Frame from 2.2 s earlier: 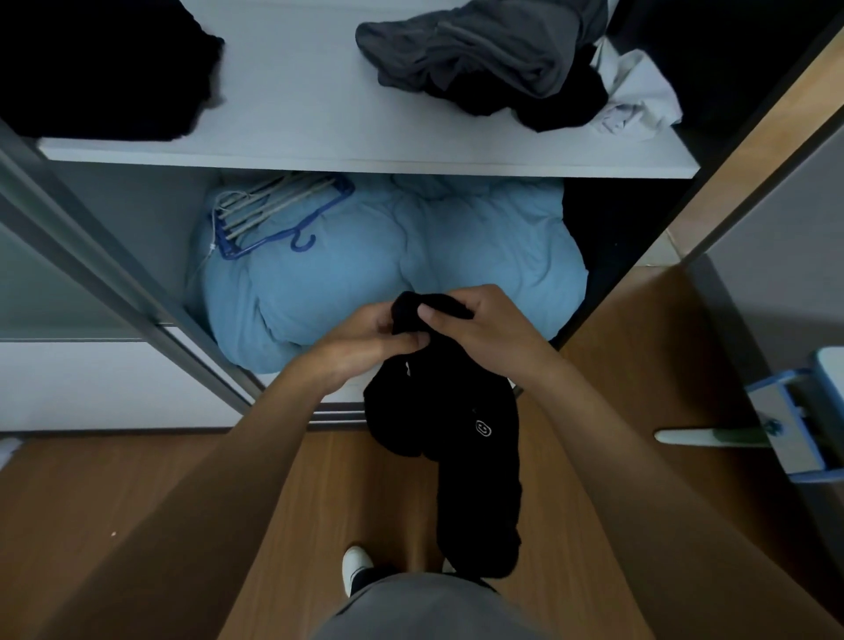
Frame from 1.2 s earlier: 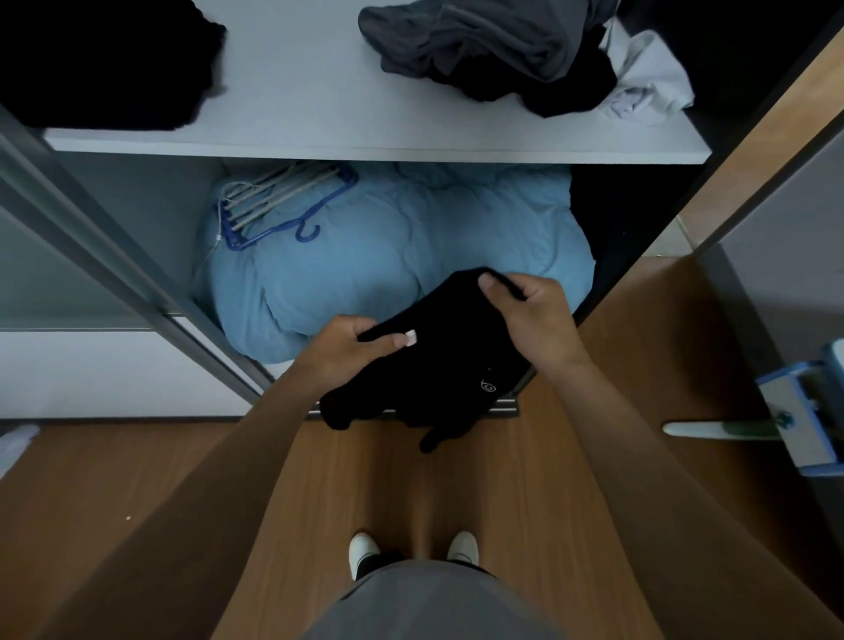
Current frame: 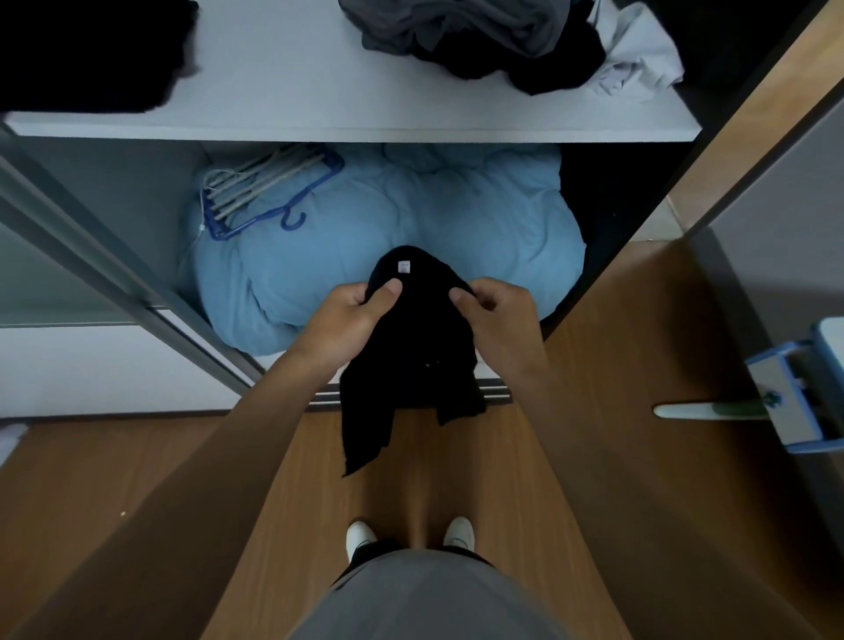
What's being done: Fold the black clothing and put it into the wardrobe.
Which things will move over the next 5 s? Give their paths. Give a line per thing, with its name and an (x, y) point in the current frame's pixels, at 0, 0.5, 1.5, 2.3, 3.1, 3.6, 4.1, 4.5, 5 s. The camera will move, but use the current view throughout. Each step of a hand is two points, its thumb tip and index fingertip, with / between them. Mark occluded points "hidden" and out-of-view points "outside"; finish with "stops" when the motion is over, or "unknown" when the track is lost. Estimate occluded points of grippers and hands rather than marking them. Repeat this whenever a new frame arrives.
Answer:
black shirt with small white logo: (411, 346) (410, 360) (410, 375) (423, 387) (406, 391) (402, 396) (410, 394) (397, 384) (404, 374)
left hand: (399, 279)/(399, 316) (410, 288)/(401, 319) (407, 309)/(411, 325) (393, 329)/(379, 315) (374, 336)/(383, 324) (339, 346)/(347, 346) (351, 363)/(357, 366) (358, 307)/(351, 339) (364, 348)/(368, 352)
right hand: (455, 289)/(466, 316) (429, 298)/(431, 300) (440, 301)/(442, 257) (419, 305)/(415, 293) (407, 309)/(411, 306) (403, 333)/(405, 331) (399, 308)/(382, 312) (413, 289)/(388, 298) (396, 283)/(382, 280)

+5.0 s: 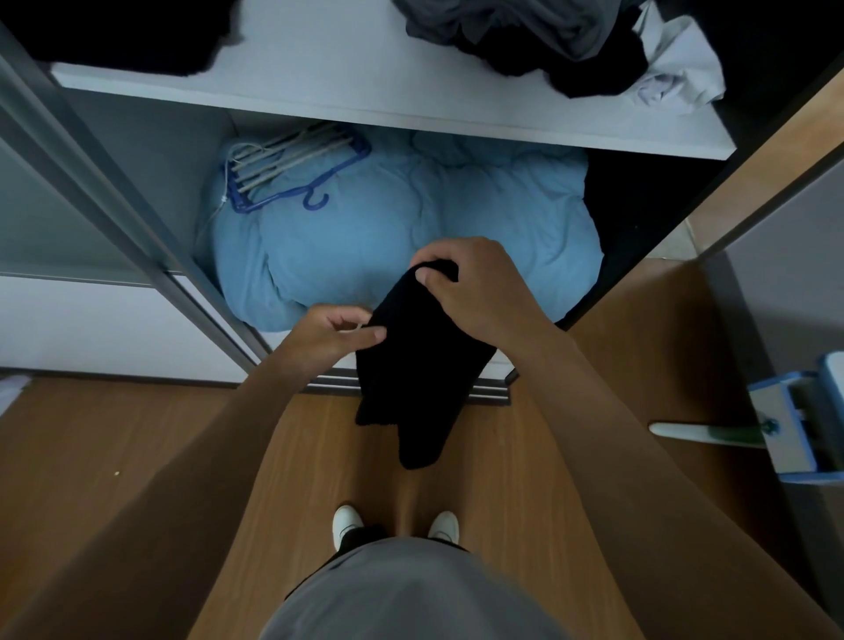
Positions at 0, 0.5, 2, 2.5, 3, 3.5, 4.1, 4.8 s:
black shirt with small white logo: (419, 359) (424, 372) (417, 363) (422, 385) (411, 370) (420, 385) (417, 427) (425, 384)
left hand: (382, 330)/(385, 335) (373, 357)/(383, 350) (342, 334)/(367, 330) (360, 360)/(378, 368) (303, 361)/(316, 370) (290, 320)/(314, 317) (335, 305)/(358, 307) (375, 319)/(392, 340)
right hand: (423, 268)/(409, 264) (419, 282)/(398, 280) (408, 281)/(417, 302) (418, 296)/(410, 302) (439, 302)/(422, 311) (450, 331)/(419, 339) (405, 408)/(401, 404) (404, 324)/(426, 336)

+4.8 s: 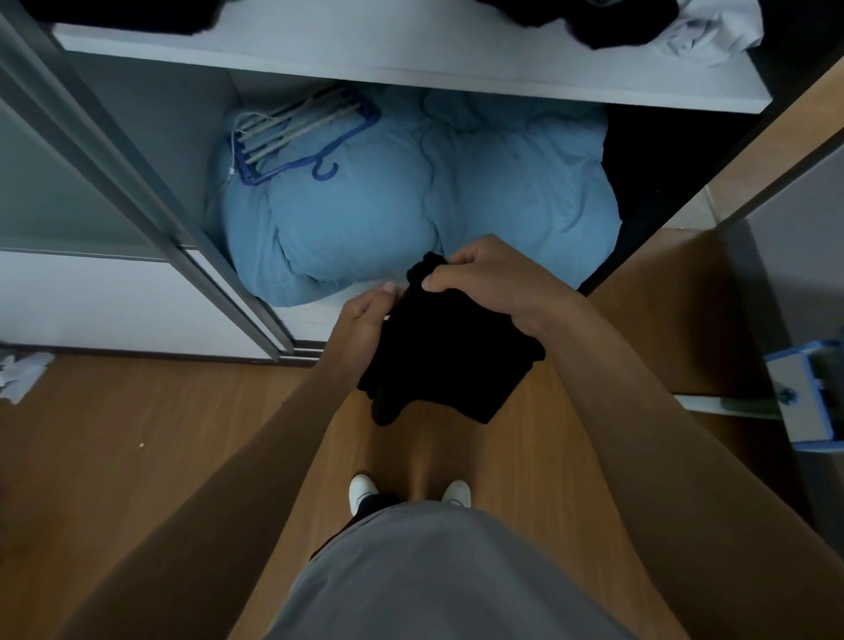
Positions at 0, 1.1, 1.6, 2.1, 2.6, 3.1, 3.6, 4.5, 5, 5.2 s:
black shirt with small white logo: (444, 350) (465, 345) (464, 348) (482, 346) (467, 340) (429, 329) (429, 314) (436, 302) (436, 321) (428, 318)
left hand: (392, 287)/(410, 308) (435, 314)/(422, 297) (407, 302)/(416, 309) (468, 341)/(463, 307) (458, 311)/(455, 335) (399, 238)/(402, 258) (414, 223)/(430, 253) (409, 225)/(425, 245) (408, 235)/(418, 246) (394, 225)/(414, 241)
right hand: (423, 289)/(446, 300) (422, 274)/(435, 280) (423, 264)/(463, 280) (424, 280)/(438, 297) (483, 204)/(472, 221) (472, 280)/(461, 300) (454, 303)/(459, 275) (466, 278)/(461, 261) (496, 239)/(464, 248) (471, 262)/(460, 264)

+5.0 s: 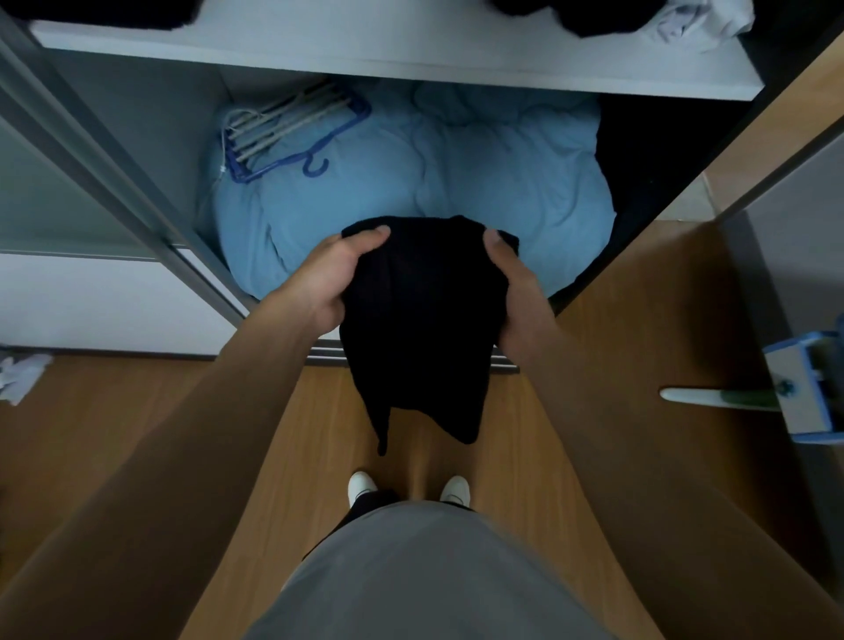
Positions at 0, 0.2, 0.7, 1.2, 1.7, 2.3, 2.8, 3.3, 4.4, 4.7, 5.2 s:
black shirt with small white logo: (422, 317) (414, 314) (422, 297) (426, 294) (410, 301) (414, 297) (425, 306) (431, 289) (371, 321) (348, 324) (330, 165)
left hand: (392, 230)/(402, 240) (377, 219)/(398, 235) (388, 244)/(401, 246) (382, 239)/(393, 234) (361, 258)/(382, 240) (335, 239)/(346, 244) (385, 280)/(375, 238) (381, 232)/(391, 228) (299, 290)/(319, 253) (303, 315)/(297, 252) (194, 158)/(203, 144)
right hand: (480, 232)/(450, 242) (456, 256)/(446, 258) (479, 224)/(461, 227) (473, 236)/(493, 200) (442, 279)/(439, 244) (447, 270)/(458, 259) (437, 265)/(456, 264) (525, 198)/(485, 217) (404, 290)/(409, 265) (410, 289)/(393, 268) (360, 109)/(340, 74)

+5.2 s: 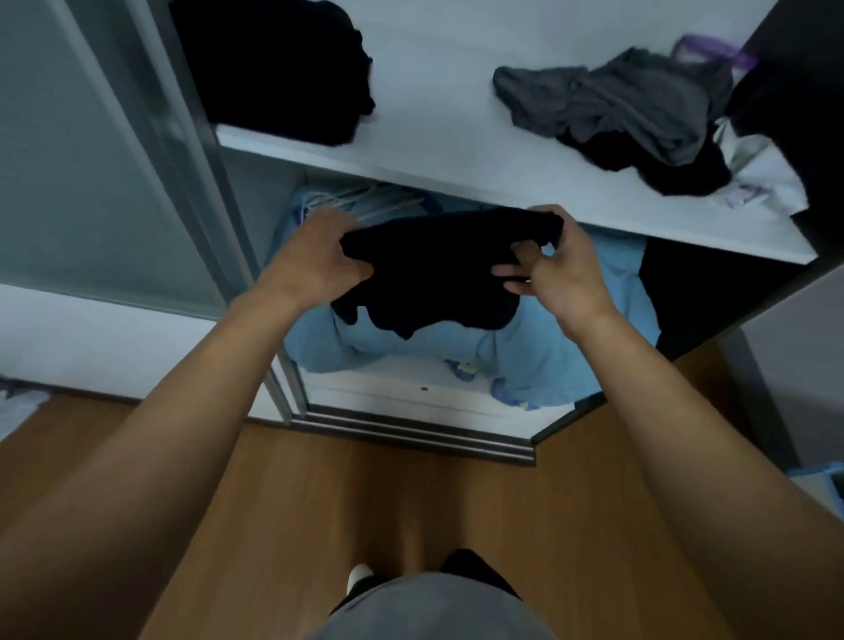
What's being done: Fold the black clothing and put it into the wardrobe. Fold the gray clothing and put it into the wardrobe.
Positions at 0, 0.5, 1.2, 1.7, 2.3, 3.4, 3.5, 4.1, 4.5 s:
black shirt with small white logo: (438, 267) (380, 6) (289, 70) (290, 66) (270, 51) stops
gray pants: (626, 103) (626, 103) (626, 103) (626, 103) (626, 103) (664, 76) (663, 76) (609, 158) (575, 143)
left hand: (364, 262)/(373, 252) (319, 61)/(310, 16) outside (278, 8)/(225, 8) (470, 54)/(483, 44) (609, 101)/(604, 90) (602, 88)/(606, 66) (519, 152)/(542, 191) (553, 172)/(567, 162)
right hand: (521, 244)/(520, 219) outside outside outside (558, 17)/(538, 7) (633, 147)/(627, 142) (648, 130)/(636, 138) (611, 174)/(595, 135) (655, 178)/(616, 214)

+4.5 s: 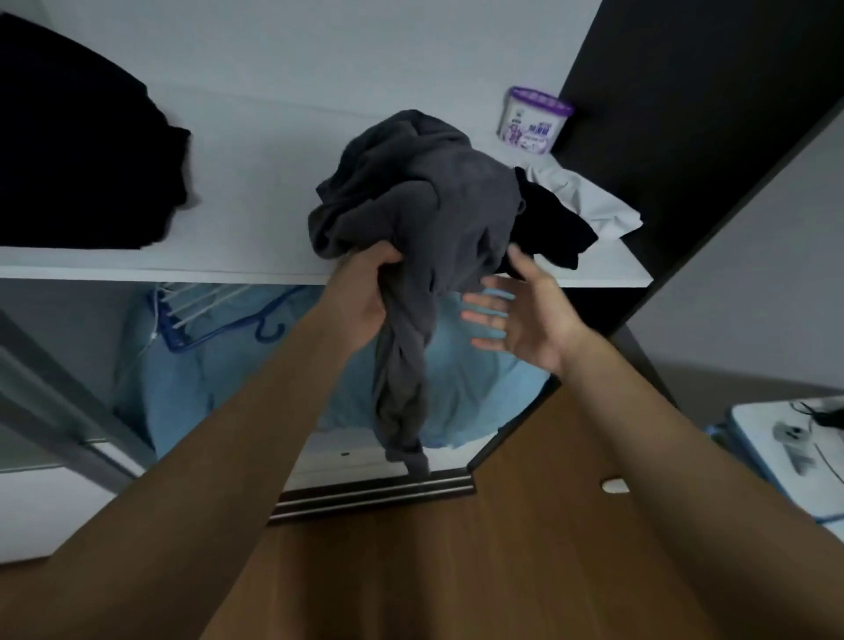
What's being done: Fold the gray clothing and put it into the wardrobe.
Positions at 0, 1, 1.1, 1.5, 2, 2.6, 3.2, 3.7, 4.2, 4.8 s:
gray pants: (415, 231) (605, 573) (629, 605) outside (485, 620) outside outside (431, 626) outside outside
left hand: (402, 258)/(414, 248) (458, 514)/(451, 480) (530, 459)/(520, 453) (510, 485)/(538, 497) (506, 469)/(520, 457) (355, 488)/(383, 495) (446, 494)/(453, 472) (458, 579)/(474, 554) (318, 605)/(322, 562) (378, 620)/(400, 613)
right hand: (501, 253)/(475, 285) (595, 395)/(583, 380) (597, 433)/(574, 407) (547, 622)/(518, 514) (513, 607)/(514, 612) (503, 600)/(521, 576) (493, 542)/(502, 527) (457, 528)/(462, 539) (462, 557)/(442, 559) outside

